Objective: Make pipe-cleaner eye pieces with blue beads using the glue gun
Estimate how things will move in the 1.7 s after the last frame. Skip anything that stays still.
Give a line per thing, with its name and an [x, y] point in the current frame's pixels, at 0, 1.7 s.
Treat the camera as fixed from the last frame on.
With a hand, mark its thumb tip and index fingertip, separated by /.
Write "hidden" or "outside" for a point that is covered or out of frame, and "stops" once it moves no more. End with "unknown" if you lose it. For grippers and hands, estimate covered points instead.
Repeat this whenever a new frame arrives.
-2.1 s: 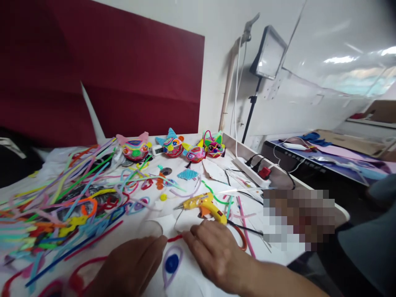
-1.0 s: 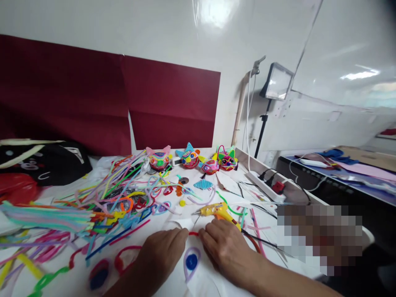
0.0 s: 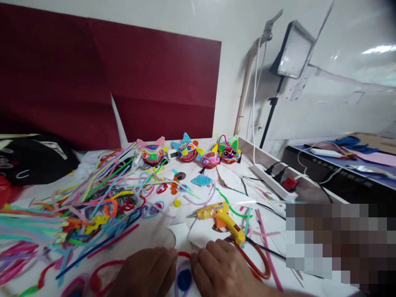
short red pipe cleaner: [184, 254] [183, 270]
left hand: [176, 263]/[179, 258] [172, 278]/[180, 273]
right hand: [196, 260]/[198, 276] [192, 273]/[186, 273]

